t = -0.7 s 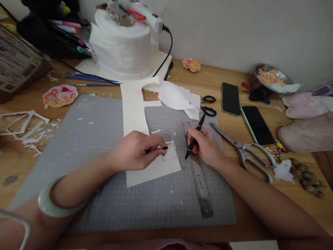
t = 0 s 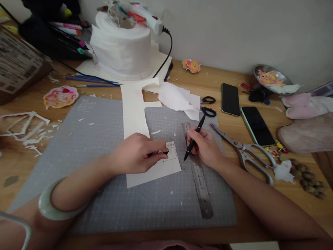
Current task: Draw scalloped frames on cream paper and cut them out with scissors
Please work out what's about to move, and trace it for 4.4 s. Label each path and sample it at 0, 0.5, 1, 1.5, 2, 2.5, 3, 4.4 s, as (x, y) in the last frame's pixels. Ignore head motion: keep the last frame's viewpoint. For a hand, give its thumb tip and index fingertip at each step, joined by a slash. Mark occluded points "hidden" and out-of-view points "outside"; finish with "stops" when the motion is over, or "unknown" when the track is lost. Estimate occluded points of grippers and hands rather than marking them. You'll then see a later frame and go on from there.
black double-ended marker pen: (194, 138) (201, 166) (182, 185) (185, 183) (181, 186) (186, 179) (192, 146) (150, 126)
right hand: (186, 129)/(189, 140) (183, 162)/(180, 165) (166, 178)/(169, 174) (169, 174)/(170, 171) (166, 177)/(169, 172) (171, 171)/(170, 168) (179, 147)/(176, 153) (143, 131)/(160, 132)

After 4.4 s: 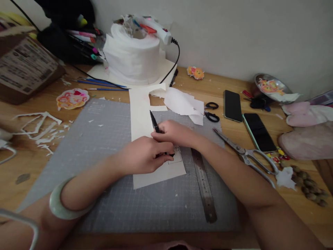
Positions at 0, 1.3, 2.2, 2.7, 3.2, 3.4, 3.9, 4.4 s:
black double-ended marker pen: (157, 129) (195, 126) (190, 144) (195, 142) (194, 143) (194, 143) (196, 150) (196, 174)
small black pen caps: (171, 155) (164, 132) (168, 140) (169, 153) (171, 156) stops
left hand: (169, 156)/(168, 159) (162, 131)/(157, 132) (168, 143)/(166, 142) (170, 156)/(169, 156) (171, 158)/(169, 159) (172, 159)/(170, 161) (171, 159)/(169, 163) (170, 159)/(169, 164)
right hand: (151, 134)/(167, 135) (184, 122)/(182, 131) (175, 147)/(181, 151) (183, 141)/(188, 146) (182, 143)/(188, 147) (181, 144)/(188, 148) (180, 152)/(186, 157) (178, 167)/(179, 172)

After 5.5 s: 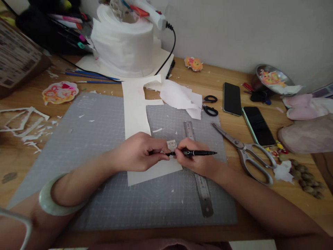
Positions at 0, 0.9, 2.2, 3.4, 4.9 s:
black double-ended marker pen: (191, 153) (178, 125) (150, 129) (172, 192) (190, 153)
small black pen caps: (166, 154) (168, 154) (168, 154) (168, 154) (162, 133)
left hand: (167, 156)/(163, 160) (166, 157)/(164, 160) (164, 155)/(164, 159) (165, 156)/(164, 160) (160, 133)/(158, 132)
right hand: (176, 151)/(179, 156) (166, 129)/(171, 135) (150, 140)/(159, 140) (166, 174)/(164, 174) (173, 152)/(171, 155)

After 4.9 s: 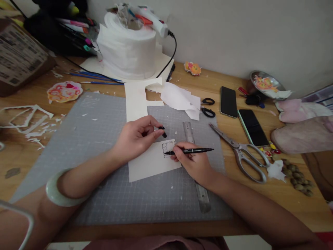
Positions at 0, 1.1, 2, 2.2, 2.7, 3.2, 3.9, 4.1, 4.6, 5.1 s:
black double-ended marker pen: (189, 151) (197, 151) (195, 152) (195, 152) (195, 151) (192, 151) (193, 154) (193, 154) (196, 152) (197, 150)
small black pen caps: (163, 131) (168, 150) (168, 152) (168, 153) (161, 130) (161, 130) (163, 133) (164, 136) (164, 136) (161, 137)
left hand: (161, 131)/(160, 131) (167, 154)/(167, 154) (168, 155)/(165, 157) (168, 156)/(165, 158) (159, 128)/(155, 127) (160, 129)/(156, 128) (161, 131)/(159, 131) (163, 134)/(161, 135) (163, 135)/(161, 136) (160, 137)/(160, 139)
right hand: (173, 149)/(171, 152) (183, 147)/(185, 157) (179, 150)/(183, 159) unknown

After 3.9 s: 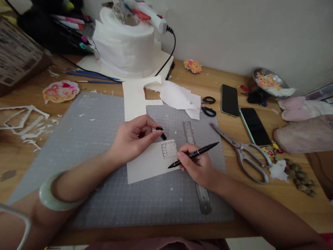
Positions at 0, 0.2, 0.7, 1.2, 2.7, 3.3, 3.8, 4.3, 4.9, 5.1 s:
black double-ended marker pen: (194, 155) (193, 155) (196, 153) (197, 150) (198, 158) (196, 169) (197, 168) (195, 177) (192, 181) (193, 178)
small black pen caps: (162, 133) (163, 136) (163, 136) (160, 138) (166, 153) hidden hidden (168, 156) stops
left hand: (159, 132)/(158, 132) (162, 135)/(160, 135) (162, 136)/(160, 136) (159, 138)/(159, 139) (167, 156)/(169, 157) unknown
right hand: (176, 154)/(180, 163) (176, 154)/(180, 163) (179, 153)/(183, 162) (181, 151)/(185, 159) (180, 157)/(180, 163) (178, 166)/(172, 167) (177, 167)/(171, 166) (174, 170)/(170, 168) (174, 171)/(171, 169) (175, 168)/(171, 167)

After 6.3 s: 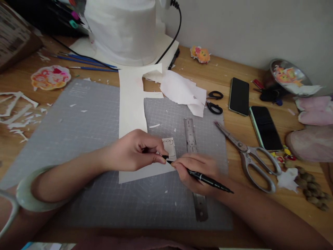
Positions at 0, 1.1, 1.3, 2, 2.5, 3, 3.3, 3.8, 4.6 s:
black double-ended marker pen: (199, 176) (193, 164) (192, 163) (190, 163) (191, 163) (191, 163) (192, 163) (203, 159) (201, 163)
small black pen caps: (164, 157) (160, 131) (160, 131) (161, 134) (161, 134) (162, 135) (162, 134) (165, 144) (167, 155)
left hand: (164, 159)/(163, 162) (160, 131)/(157, 131) (159, 131)/(157, 131) (162, 134)/(160, 133) (162, 134)/(159, 135) (163, 135)/(160, 136) (162, 134)/(160, 136) (164, 146)/(164, 149) (166, 157)/(169, 160)
right hand: (178, 165)/(173, 170) (173, 160)/(166, 163) (172, 160)/(165, 163) (170, 160)/(165, 163) (170, 161)/(165, 165) (171, 159)/(166, 166) (171, 160)/(168, 168) (183, 152)/(175, 164) (180, 156)/(172, 167)

